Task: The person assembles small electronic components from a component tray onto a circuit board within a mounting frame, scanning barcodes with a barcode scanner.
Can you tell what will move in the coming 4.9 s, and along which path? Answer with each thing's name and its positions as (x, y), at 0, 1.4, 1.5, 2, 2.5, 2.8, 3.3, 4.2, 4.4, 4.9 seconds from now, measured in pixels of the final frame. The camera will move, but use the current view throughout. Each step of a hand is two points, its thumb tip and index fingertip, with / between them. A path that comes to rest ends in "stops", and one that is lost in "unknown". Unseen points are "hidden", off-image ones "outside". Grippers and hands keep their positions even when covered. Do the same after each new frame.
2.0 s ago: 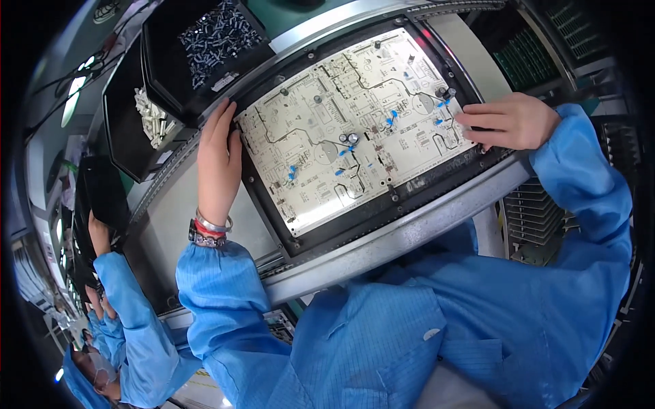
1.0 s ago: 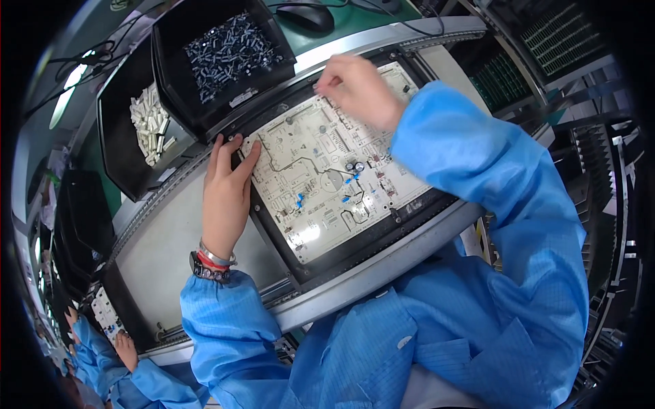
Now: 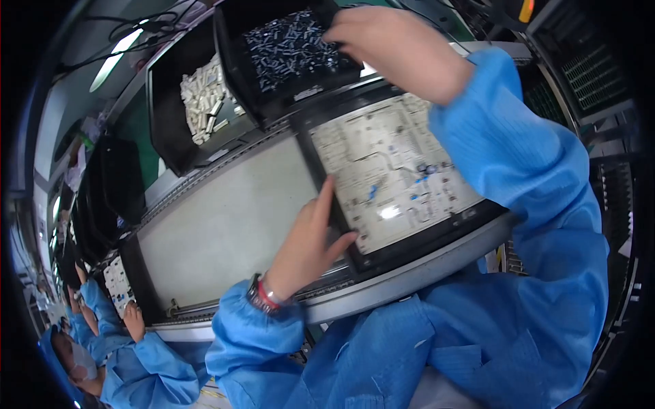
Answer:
left hand: (350, 236)/(329, 174) (315, 153)/(330, 131) (320, 156)/(336, 137) (380, 152)/(380, 133) (404, 158)/(391, 146) (401, 156)/(390, 149) (408, 154)/(412, 144) (217, 113)/(221, 108) (213, 116)/(219, 109) (203, 90)/(203, 76)
right hand: (363, 51)/(352, 37) (409, 211)/(401, 205) (410, 211)/(401, 205) (397, 110)/(371, 84) (316, 54)/(304, 50) (303, 44)/(295, 44) (318, 19)/(310, 15) (460, 188)/(461, 182) (462, 189)/(458, 184) (459, 180)/(458, 175)

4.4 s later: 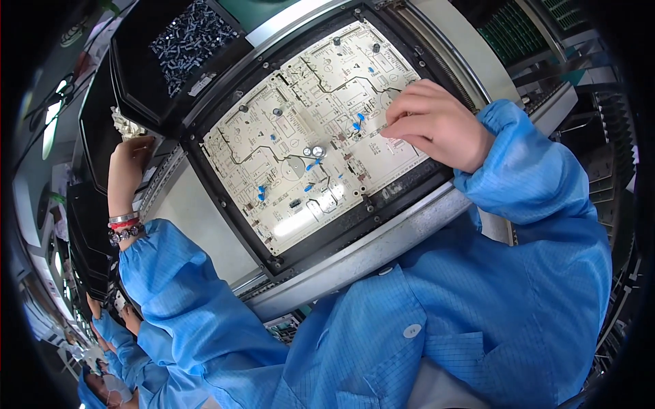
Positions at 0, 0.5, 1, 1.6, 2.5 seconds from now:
small white connector: hidden hidden (196, 143) (357, 81) (366, 62)
left hand: (145, 146)/(149, 137) (119, 134)/(118, 121) (178, 129)/(187, 103) (348, 75)/(353, 66) (384, 83)/(383, 55)
right hand: (404, 138)/(393, 134) (396, 129)/(389, 125) (398, 132)/(393, 127) (599, 150)/(602, 143) (608, 170)/(611, 177)

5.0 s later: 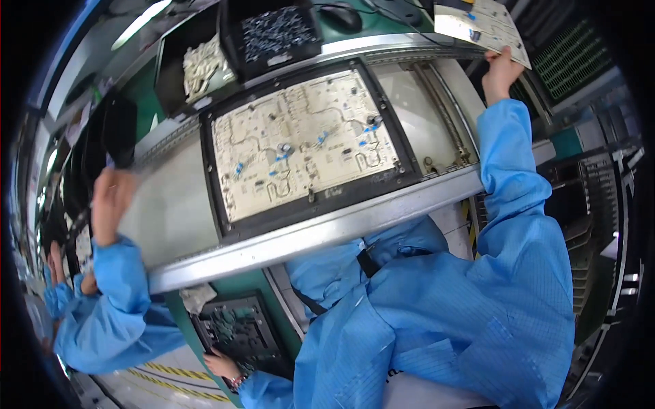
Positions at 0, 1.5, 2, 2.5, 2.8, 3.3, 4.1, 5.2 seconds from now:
cream circuit board: (481, 22) (480, 115) (395, 132) (390, 141) (400, 132) (435, 131) (450, 177) (493, 114)
black mounting frame: (241, 335) (419, 108) (397, 129) (390, 143) (399, 135) (441, 133) (458, 175) (508, 183)
left hand: (210, 347)/(202, 353) (382, 70)/(368, 69) (382, 81)/(365, 83) (355, 77)/(347, 75) (413, 64)/(416, 54) (444, 80)/(432, 73) (512, 115)/(494, 100) (449, 88)/(433, 71)
right hand: (508, 47)/(505, 44) (546, 143)/(540, 133) (436, 96)/(432, 93) (429, 101)/(425, 102) (445, 97)/(439, 93) (466, 99)/(460, 91) (490, 134)/(489, 127) (557, 123)/(557, 111)

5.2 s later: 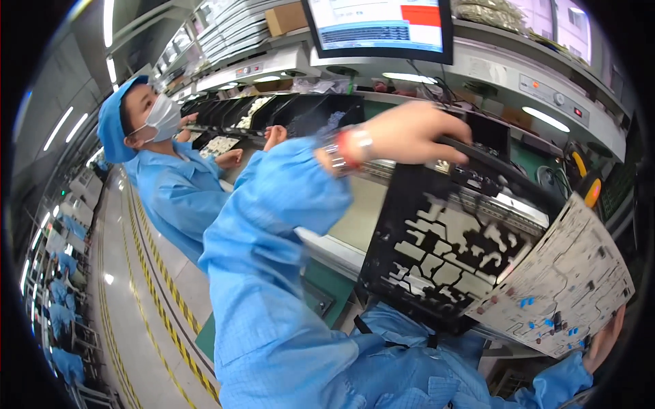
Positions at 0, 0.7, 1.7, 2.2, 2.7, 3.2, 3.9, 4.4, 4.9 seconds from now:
cream circuit board: (558, 286) (522, 267) (407, 290) (409, 288) (471, 257) (490, 257) (507, 256) (501, 253) (501, 253)
black mounting frame: (455, 240) (407, 259) (406, 288) (410, 286) (470, 259) (489, 258) (505, 257) stops
left hand: (465, 166)/(463, 154) (329, 229)/(333, 233) (333, 270)/(332, 265) (328, 263)/(327, 263) (388, 259)/(384, 254) (421, 262)/(412, 263) (459, 271)/(465, 230) (461, 270)/(466, 230) (459, 274)/(474, 248)
right hand: (612, 318)/(620, 304) (589, 298)/(584, 286) (480, 298)/(481, 286) (470, 308)/(491, 290) (517, 267)/(528, 248) (536, 269)/(544, 250) (582, 283)/(577, 275) (507, 308)/(518, 273) (506, 306)/(509, 276)

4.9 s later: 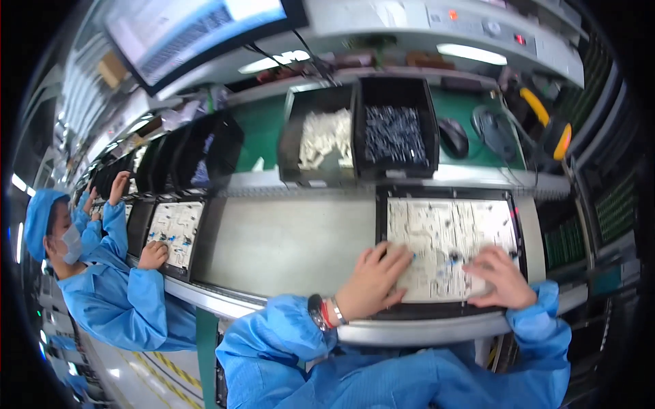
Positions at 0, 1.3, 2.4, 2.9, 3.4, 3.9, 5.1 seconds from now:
left hand: (400, 291)/(409, 255) (372, 313)/(385, 299) (371, 251)/(400, 243) (372, 207)/(387, 192) (374, 214)/(385, 208) (358, 254)/(364, 220) (345, 162)/(346, 159)
right hand: (475, 301)/(467, 270) (468, 313)/(458, 300) (513, 299)/(506, 283) (515, 290)/(511, 286) (442, 202)/(436, 189) (499, 197)/(500, 188) (408, 152)/(410, 148)

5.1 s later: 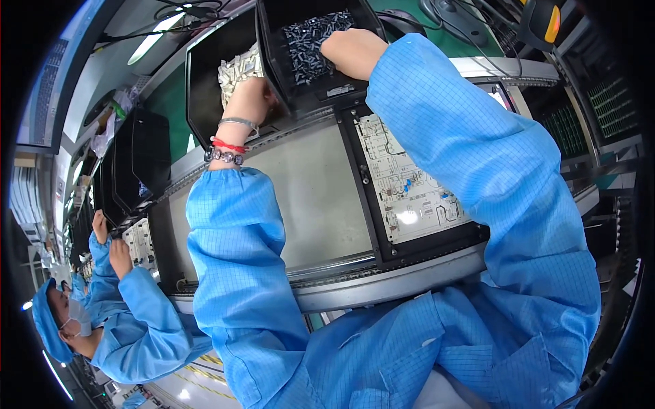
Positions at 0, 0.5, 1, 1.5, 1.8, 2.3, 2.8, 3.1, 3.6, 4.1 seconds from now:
small white connector: hidden hidden hidden (359, 158) (367, 156) (376, 155) hidden hidden hidden hidden
left hand: (269, 98)/(269, 94) (250, 87)/(256, 80) (286, 114)/(287, 98) (356, 167)/(357, 146) (364, 166)/(364, 145) (373, 165)/(372, 143) (425, 168)/(428, 138) (435, 159)/(424, 149) (424, 156)/(423, 145) (440, 148)/(441, 145)
right hand: (339, 61)/(340, 56) (373, 100)/(375, 100) (425, 199)/(410, 195) (425, 202)/(420, 199) (426, 202)/(420, 197) (425, 208)/(419, 200) (443, 122)/(420, 95) (437, 93)/(425, 80) (341, 45)/(339, 43) (363, 14)/(359, 10)

